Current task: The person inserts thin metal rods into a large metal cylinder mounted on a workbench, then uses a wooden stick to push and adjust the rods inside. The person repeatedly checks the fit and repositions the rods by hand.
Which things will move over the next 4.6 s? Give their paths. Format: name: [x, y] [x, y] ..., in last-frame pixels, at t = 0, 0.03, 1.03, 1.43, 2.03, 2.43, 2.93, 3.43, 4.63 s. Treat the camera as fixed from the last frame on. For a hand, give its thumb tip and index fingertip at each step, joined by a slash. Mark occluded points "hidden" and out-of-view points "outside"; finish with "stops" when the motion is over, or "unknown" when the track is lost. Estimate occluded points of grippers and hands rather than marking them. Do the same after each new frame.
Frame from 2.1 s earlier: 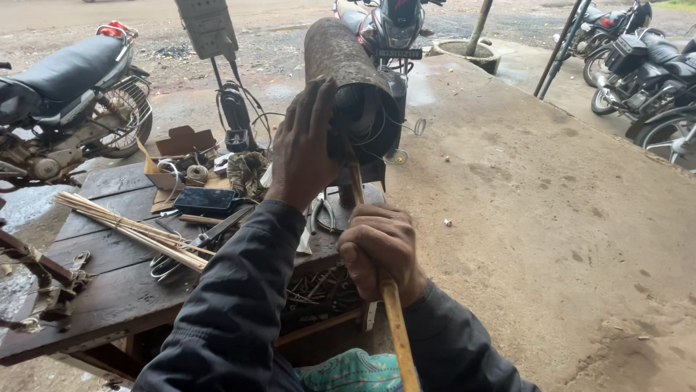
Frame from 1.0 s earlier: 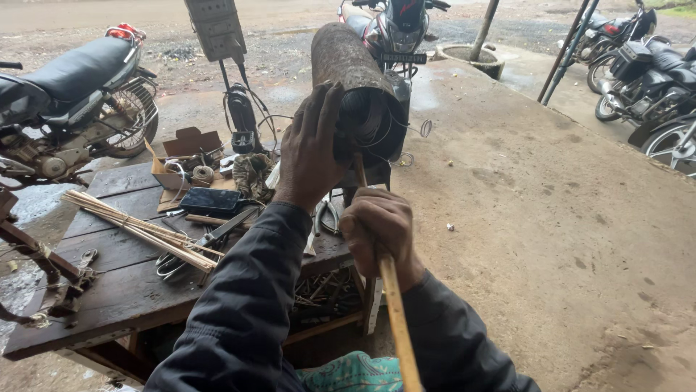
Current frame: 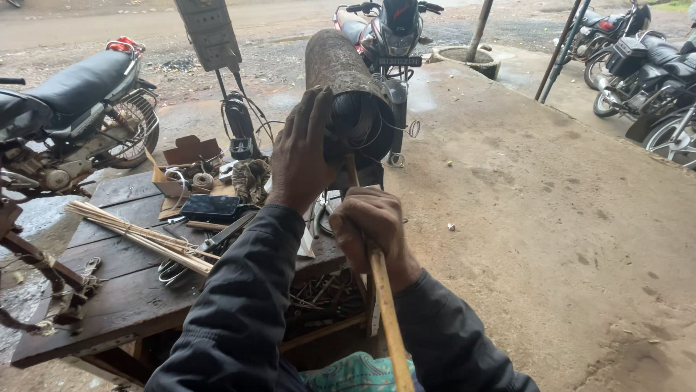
long wooden stick: [380, 270] [382, 271] [433, 276] [401, 261] [464, 277] [444, 279] [420, 261] [405, 261] [498, 324]
left hand: [344, 148]/[324, 89] [345, 147]/[324, 89] [349, 160]/[330, 90] [349, 153]/[330, 88] [330, 150]/[328, 92] [331, 150]/[322, 93] [324, 150]/[327, 92] [322, 152]/[328, 92] [332, 153]/[326, 96]
right hand: [334, 220]/[343, 231] [335, 220]/[344, 229] [388, 227]/[379, 234] [356, 204]/[356, 213] [520, 308]/[471, 302] [469, 325]/[434, 316] [374, 205]/[367, 213] [361, 197]/[353, 206] [535, 318]/[506, 328]

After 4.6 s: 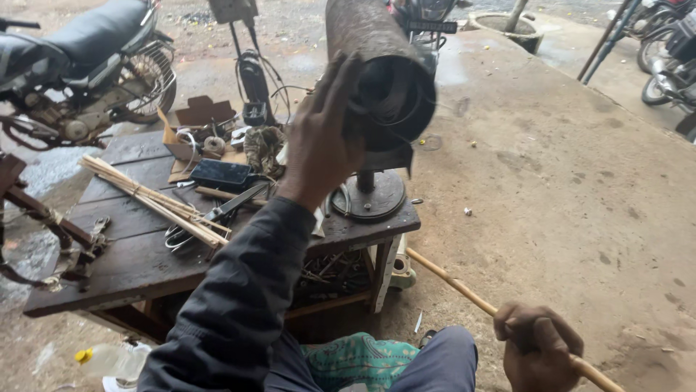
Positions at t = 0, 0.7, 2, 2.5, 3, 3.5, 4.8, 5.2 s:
long wooden stick: [511, 323] [434, 320] [447, 355] [547, 356] [485, 350] [477, 360] [442, 330] [490, 314]
large rusty metal cylinder: [377, 60] [345, 55] [330, 72] [333, 73] [347, 65] [355, 73] [293, 104] [293, 104]
left hand: [351, 125]/[350, 58] [351, 78]/[350, 63] [419, 223]/[417, 201] [433, 165]/[399, 113] [418, 155]/[387, 124] [407, 159]/[383, 138] [377, 284]/[372, 264] [419, 310]/[419, 298]
right hand: [554, 323]/[519, 328] [455, 321]/[440, 331] [459, 357]/[435, 362] outside [525, 373]/[492, 361] [497, 364]/[468, 358] [473, 344]/[464, 343] [548, 317]/[570, 324]

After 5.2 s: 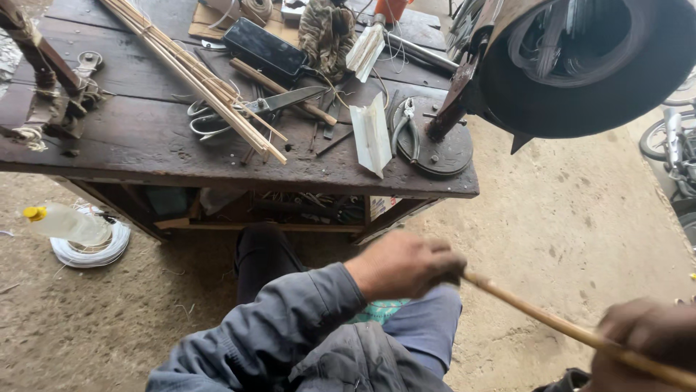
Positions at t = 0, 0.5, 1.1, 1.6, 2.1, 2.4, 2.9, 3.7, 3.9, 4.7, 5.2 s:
long wooden stick: [549, 319] [550, 249] [689, 331] [692, 284] [654, 263] [679, 261] outside [640, 336] [626, 341] [610, 343] [574, 337]
large rusty metal cylinder: [576, 46] [576, 46] outside [607, 10] [612, 0] outside outside outside outside outside [532, 7]
left hand: [456, 283]/[457, 271] [431, 307]/[431, 290] [490, 29]/outside [499, 96]/[514, 25] [491, 110]/[512, 27] [492, 123]/[519, 26] [489, 112]/[516, 28] [502, 50]/outside [493, 34]/outside [460, 96]/[438, 78] [470, 76]/[467, 19]
right hand: [635, 352]/[651, 364] [559, 242]/[544, 228] outside [677, 299]/[669, 254] [643, 277]/[603, 223] [674, 300]/[589, 214] [693, 211]/[628, 190] outside/[620, 382] outside/[634, 382] outside/[608, 374] [633, 384]/[573, 348]

